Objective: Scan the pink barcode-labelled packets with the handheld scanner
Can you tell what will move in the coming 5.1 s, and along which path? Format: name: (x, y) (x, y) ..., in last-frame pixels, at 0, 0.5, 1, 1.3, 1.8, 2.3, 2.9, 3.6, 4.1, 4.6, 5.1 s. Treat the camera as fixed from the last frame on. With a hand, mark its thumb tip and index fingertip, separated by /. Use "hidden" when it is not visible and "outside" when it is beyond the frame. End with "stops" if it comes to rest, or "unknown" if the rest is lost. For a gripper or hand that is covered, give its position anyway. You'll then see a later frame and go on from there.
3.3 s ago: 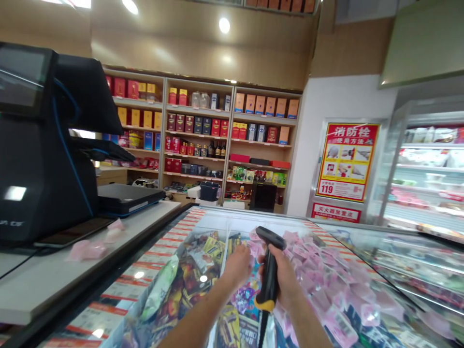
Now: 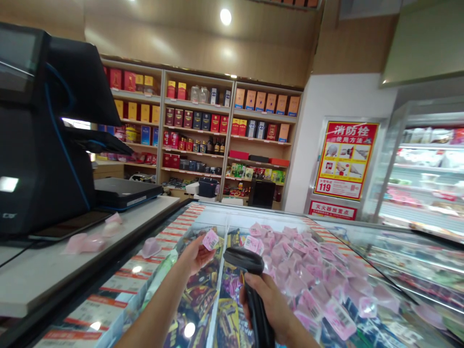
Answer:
black and yellow barcode scanner: (253, 295) (257, 293) (283, 270) (298, 266) (294, 270) (268, 286) (257, 294) (271, 285) (304, 287) (343, 278) (330, 278)
pink barcode-labelled packet: (210, 240) (206, 241) (176, 237) (168, 238) (163, 244) stops
pink barcode-labelled packet: hidden hidden hidden hidden (263, 237) (236, 240) (219, 241) (199, 238) (183, 235) stops
bunch of pink packets: hidden hidden hidden hidden hidden hidden hidden hidden (288, 296) (311, 299) (290, 274)
left hand: (207, 236)/(212, 239) (204, 237)/(208, 240) (178, 238)/(173, 240) (173, 238)/(167, 232) (252, 236)/(251, 231) (224, 237)/(224, 237) (212, 238)/(213, 238) unknown
right hand: (248, 272)/(245, 283) (250, 268)/(245, 289) (276, 247)/(274, 260) (292, 243)/(290, 252) (287, 244)/(285, 254) (265, 256)/(257, 267) (252, 264)/(248, 276) (267, 256)/(262, 266) (296, 257)/(292, 267) (337, 252)/(329, 255) (325, 253)/(318, 258)

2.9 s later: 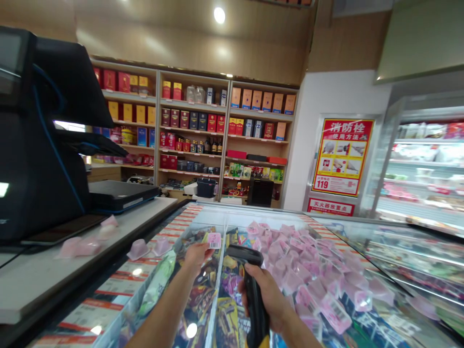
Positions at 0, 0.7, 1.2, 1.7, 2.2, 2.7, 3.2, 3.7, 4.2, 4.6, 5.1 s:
black and yellow barcode scanner: (253, 292) (267, 283) (300, 284) (338, 274) (325, 274) (295, 283) (249, 280) (246, 293) (253, 291) (258, 284) (269, 277)
pink barcode-labelled packet: (214, 241) (193, 238) (177, 236) stops
bunch of pink packets: hidden hidden (285, 293) (306, 295) (284, 271) (236, 260) stops
pink barcode-labelled packet: hidden hidden hidden hidden hidden (229, 252) (208, 248) (205, 244) (191, 240) (181, 237) (175, 236)
right hand: (248, 263)/(244, 275) (262, 254)/(258, 265) (292, 254)/(289, 264) (332, 248)/(325, 251) (320, 249)/(313, 255) (291, 255)/(282, 261) (247, 254)/(241, 263) (240, 262)/(235, 274) (246, 260)/(241, 271) (253, 256)/(247, 265) (263, 250)/(260, 259)

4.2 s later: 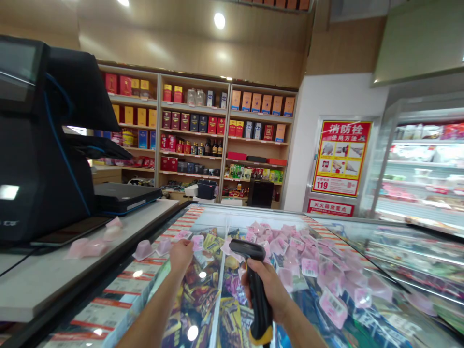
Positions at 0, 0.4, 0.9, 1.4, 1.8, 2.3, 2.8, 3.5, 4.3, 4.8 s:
black and yellow barcode scanner: (257, 287) (261, 281) (271, 274) (268, 277) (253, 292) (252, 287) (260, 278) (278, 273) (257, 294) (261, 291)
pink barcode-labelled packet: (194, 240) (184, 238) (179, 237) stops
pink barcode-labelled packet: hidden (229, 245) (229, 245) (223, 241) (214, 242) (214, 246) (175, 243) (163, 243) stops
pink barcode-labelled packet: hidden hidden hidden hidden hidden hidden (238, 255) (238, 258) (212, 249) (204, 248)
right hand: (250, 258)/(245, 269) (256, 254)/(250, 263) (265, 249)/(262, 257) (263, 251)/(257, 261) (246, 265)/(239, 279) (246, 261)/(239, 272) (256, 253)/(250, 261) (274, 249)/(271, 257) (250, 265)/(245, 278) (254, 262)/(248, 273)

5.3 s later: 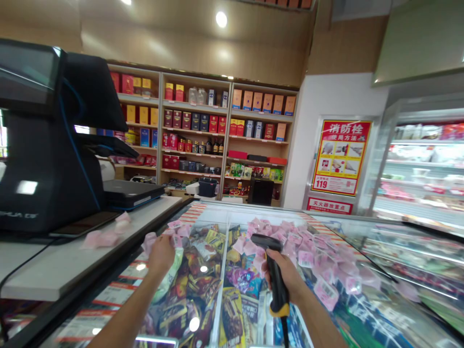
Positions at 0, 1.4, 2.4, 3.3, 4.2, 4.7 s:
black and yellow barcode scanner: (274, 273) (260, 281) (257, 272) (298, 268) (257, 280) (254, 275)
pink barcode-labelled packet: (240, 246) (216, 235) hidden (175, 244) (175, 244) hidden
pink barcode-labelled packet: hidden hidden hidden (249, 243) (216, 237) (190, 240)
left hand: (178, 240)/(175, 236) (211, 231)/(214, 231) unknown
right hand: (269, 249)/(265, 259) (253, 256)/(248, 270) (252, 248)/(248, 258) (293, 247)/(290, 254) (251, 253)/(246, 266) (249, 249)/(243, 262)

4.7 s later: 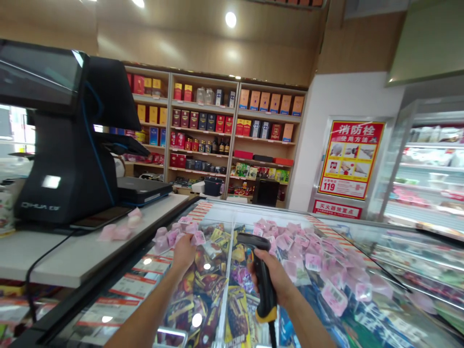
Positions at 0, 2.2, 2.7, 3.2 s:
black and yellow barcode scanner: (262, 276) (251, 277) (261, 271) (304, 268)
pink barcode-labelled packet: (198, 238) (188, 237) hidden hidden
left hand: (200, 240)/(197, 237) (206, 237)/(205, 235) (199, 235)/(195, 233) (203, 233)/(200, 226)
right hand: (257, 249)/(251, 262) (246, 251)/(241, 262) (256, 246)/(251, 257) (299, 247)/(296, 254)

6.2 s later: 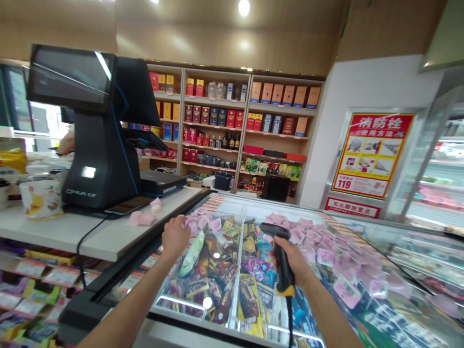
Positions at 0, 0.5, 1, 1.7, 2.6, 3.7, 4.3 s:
black and yellow barcode scanner: (281, 258) (327, 265) (323, 265) (286, 269) (284, 261) (352, 280) (301, 273)
pink barcode-labelled packet: hidden (272, 235) (275, 232) (246, 233) hidden (194, 230) (194, 230)
pink barcode-labelled packet: hidden (303, 261) (303, 261) hidden hidden (303, 257) (255, 235)
left hand: (191, 224)/(187, 220) (256, 234)/(252, 230) (272, 236)/(267, 232) (247, 232)/(244, 228) unknown
right hand: (276, 238)/(274, 246) (321, 246)/(319, 252) (318, 245)/(314, 251) (280, 245)/(275, 255) (278, 240)/(276, 250) (344, 256)/(339, 263) (295, 248)/(290, 259)

